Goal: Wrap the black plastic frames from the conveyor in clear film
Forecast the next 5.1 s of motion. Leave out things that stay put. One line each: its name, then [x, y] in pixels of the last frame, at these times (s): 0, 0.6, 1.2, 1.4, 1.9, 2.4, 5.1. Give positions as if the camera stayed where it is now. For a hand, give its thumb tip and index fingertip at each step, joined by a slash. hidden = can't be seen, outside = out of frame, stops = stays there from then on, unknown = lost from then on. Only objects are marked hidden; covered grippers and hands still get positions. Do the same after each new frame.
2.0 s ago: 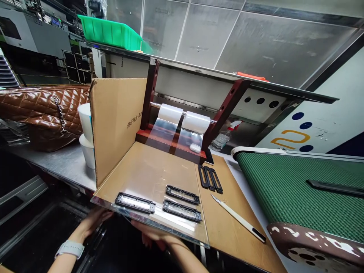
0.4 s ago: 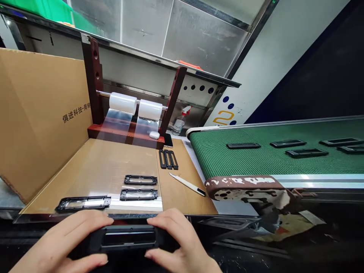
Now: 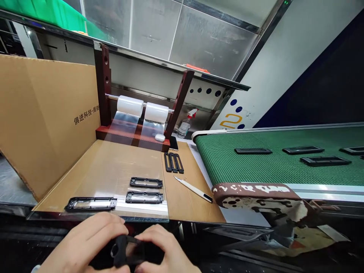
black plastic frame: [126, 251] [142, 241] [148, 171] [147, 171] [152, 171] [148, 173] [148, 173]
black plastic frame: [253, 151] [253, 151] [253, 151] [253, 151] [253, 151] [250, 150] [136, 228]
right hand: outside/[133, 241] [147, 258]/[144, 242] [155, 177]/[154, 169] [153, 177]/[153, 169] [157, 176]/[159, 169] [233, 148]/[234, 144] [155, 254]/[162, 221]

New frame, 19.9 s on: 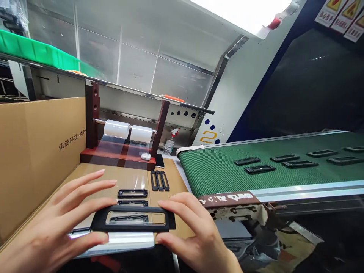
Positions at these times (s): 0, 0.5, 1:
black plastic frame: [133, 219] [121, 231] [106, 241]
right hand: [157, 233]/[161, 203] [141, 254]/[147, 215] [113, 253]/[117, 253]

